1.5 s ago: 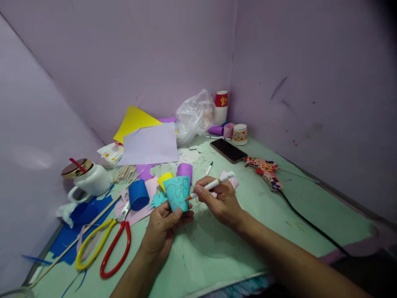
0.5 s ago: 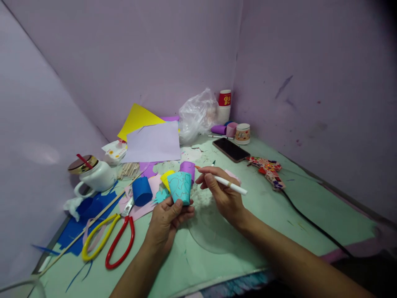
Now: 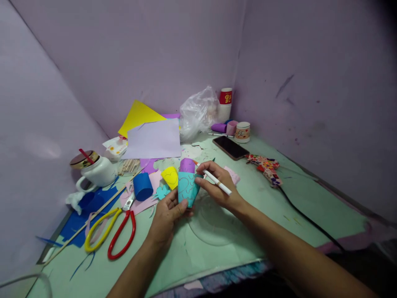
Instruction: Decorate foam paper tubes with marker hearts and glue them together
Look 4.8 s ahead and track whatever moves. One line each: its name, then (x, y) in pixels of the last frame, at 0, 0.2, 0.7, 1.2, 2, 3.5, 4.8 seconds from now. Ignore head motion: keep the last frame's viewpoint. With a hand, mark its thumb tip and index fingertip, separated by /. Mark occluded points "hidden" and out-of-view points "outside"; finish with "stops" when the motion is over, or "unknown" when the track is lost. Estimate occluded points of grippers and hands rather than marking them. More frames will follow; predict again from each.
teal foam tube with drawn pattern: (188, 188) (190, 188) (191, 192) (192, 196) (189, 193) (178, 186) (197, 146)
white marker with orange tip: (216, 181) (216, 180) (214, 182) (213, 185) (209, 194) (221, 172) (210, 135)
left hand: (191, 201)/(189, 191) (194, 202)/(183, 185) (192, 201)/(195, 198) (197, 209)/(197, 202) (194, 208)/(185, 184) (172, 189)/(186, 191) (175, 195)/(176, 210)
right hand: (197, 179)/(198, 173) (196, 178)/(198, 172) (195, 181)/(197, 176) (195, 184)/(199, 179) (193, 193)/(197, 186) (203, 173)/(208, 164) (196, 143)/(201, 135)

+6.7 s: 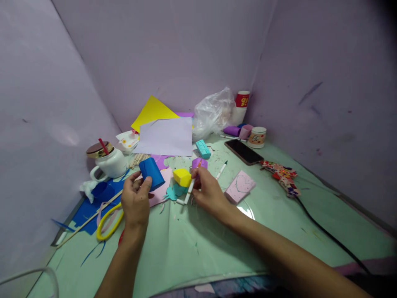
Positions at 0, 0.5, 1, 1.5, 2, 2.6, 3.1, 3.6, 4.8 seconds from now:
white marker with orange tip: (192, 185) (210, 187) (218, 185) (211, 191) (208, 198) (241, 176) (211, 187) (234, 174) (215, 185)
dark blue foam tube: (151, 174) (187, 187) (188, 184) (197, 196) (202, 198) (193, 194) (194, 197) (210, 172) (195, 190)
teal heart cutout: (181, 190) (198, 193) (206, 191) (202, 198) (201, 201) (190, 195) (187, 189) hidden (160, 189)
teal butterfly cutout: (172, 193) (172, 193) (172, 193) (172, 193) (172, 193) (172, 193) (172, 193) (172, 193) (196, 199)
left hand: (150, 175)/(141, 171) (187, 190)/(177, 180) (187, 187)/(183, 177) (190, 194)/(194, 185) (201, 201)/(199, 186) (189, 191)/(188, 185) (194, 190)/(193, 188) unknown
right hand: (195, 191)/(191, 180) (202, 198)/(211, 180) (211, 195)/(219, 175) (206, 196)/(209, 183) (208, 198)/(206, 189) (222, 165)/(219, 168) (193, 212)/(196, 180) (217, 172)/(225, 174) (202, 190)/(206, 192)

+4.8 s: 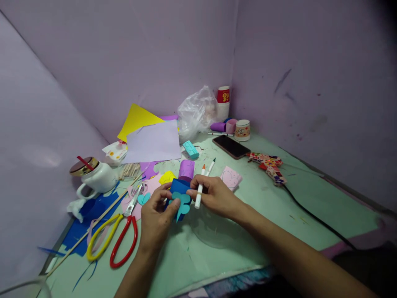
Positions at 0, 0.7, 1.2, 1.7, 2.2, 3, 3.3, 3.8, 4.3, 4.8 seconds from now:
white marker with orange tip: (200, 187) (198, 188) (198, 188) (202, 186) (202, 187) (202, 190) (203, 190) (203, 189) (211, 178) (205, 192)
dark blue foam tube: (180, 195) (181, 202) (182, 203) (182, 202) (182, 202) (183, 206) stops
left hand: (179, 199)/(174, 201) (183, 197)/(171, 187) (186, 199)/(181, 194) (188, 198)/(181, 191) (188, 199)/(180, 190) (188, 198)/(184, 200) (184, 197)/(181, 207) (182, 198)/(179, 208) (183, 198)/(180, 207) (186, 198)/(184, 201)
right hand: (187, 194)/(192, 195) (185, 205)/(183, 180) (185, 203)/(184, 181) (186, 197)/(187, 181) (186, 197)/(187, 182) (187, 199)/(190, 187) (189, 200)/(190, 187) (188, 190)/(191, 183) (194, 183)/(193, 175) (189, 197)/(190, 187)

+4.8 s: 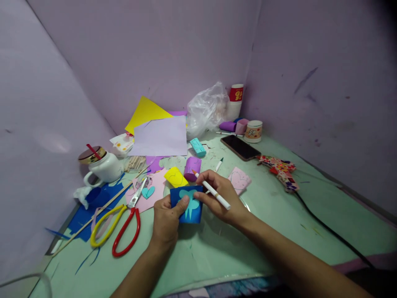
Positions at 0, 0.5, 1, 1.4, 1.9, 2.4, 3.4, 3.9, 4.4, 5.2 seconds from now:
white marker with orange tip: (213, 191) (225, 181) (216, 196) (214, 196) (214, 195) (216, 191) (217, 188) (217, 186) (219, 184) (217, 186)
left hand: (192, 195)/(189, 198) (193, 199)/(188, 202) (195, 201)/(191, 209) (196, 200)/(190, 212) (196, 200)/(190, 211) (196, 201)/(193, 207) (192, 198)/(190, 200) (192, 198)/(188, 199) (189, 196)/(184, 197) (186, 194)/(181, 193)
right hand: (195, 194)/(197, 185) (210, 175)/(204, 184) (198, 195)/(195, 202) (195, 197)/(194, 203) (196, 196)/(193, 201) (198, 190)/(194, 195) (200, 187)/(197, 193) (202, 184)/(197, 190) (203, 181)/(199, 189) (201, 184)/(196, 191)

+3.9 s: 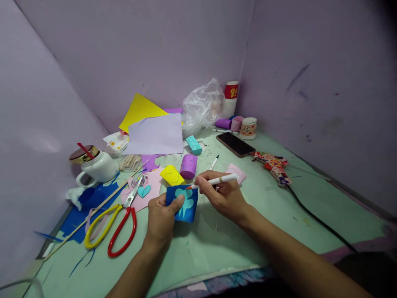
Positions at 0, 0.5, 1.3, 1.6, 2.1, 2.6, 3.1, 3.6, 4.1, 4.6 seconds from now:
white marker with orange tip: (213, 182) (215, 180) (212, 183) (210, 185) (208, 187) (209, 185) (211, 184) (211, 185) (209, 188) (206, 191)
dark blue foam tube: (182, 203) (179, 201) (176, 199) stops
teal butterfly cutout: (184, 200) (182, 199) (178, 196) stops
left hand: (188, 195)/(184, 197) (185, 193)/(180, 195) (182, 191)/(177, 191) (182, 192)/(178, 192) (183, 193)/(180, 194) (182, 192)/(178, 194) (178, 191)/(174, 195) (178, 191)/(174, 194) (179, 190)/(176, 193) (181, 191)/(177, 193)
right hand: (197, 181)/(193, 187) (199, 178)/(195, 186) (197, 181)/(192, 188) (195, 183)/(191, 191) (193, 185)/(188, 193) (195, 183)/(192, 192) (196, 182)/(192, 190) (195, 183)/(192, 191) (194, 186)/(191, 195) (190, 191)/(189, 200)

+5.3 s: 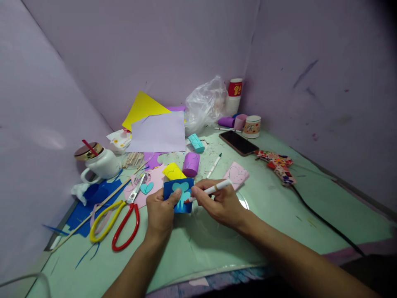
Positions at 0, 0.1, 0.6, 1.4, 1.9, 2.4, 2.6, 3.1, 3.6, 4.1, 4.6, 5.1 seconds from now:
white marker with orange tip: (208, 191) (208, 192) (208, 194) (208, 193) (207, 193) (207, 196) (209, 195) (207, 195) (207, 197) (210, 195) (207, 199) (207, 199)
left hand: (183, 189)/(180, 192) (183, 189)/(180, 193) (182, 189)/(179, 194) (182, 190)/(179, 201) (183, 190)/(180, 201) (180, 190)/(176, 202) (181, 190)/(177, 202) (182, 190)/(178, 202) (181, 190)/(177, 204) (180, 190)/(177, 203) (183, 190)/(178, 205) (182, 190)/(176, 205)
right hand: (193, 190)/(191, 200) (193, 191)/(191, 201) (192, 193)/(190, 205) (192, 192)/(190, 200) (191, 191)/(188, 200) (193, 195)/(191, 207) (193, 192)/(192, 204) (191, 193)/(189, 201) (191, 196)/(189, 207) (193, 192)/(191, 203) (190, 198)/(186, 206) (190, 198)/(189, 210)

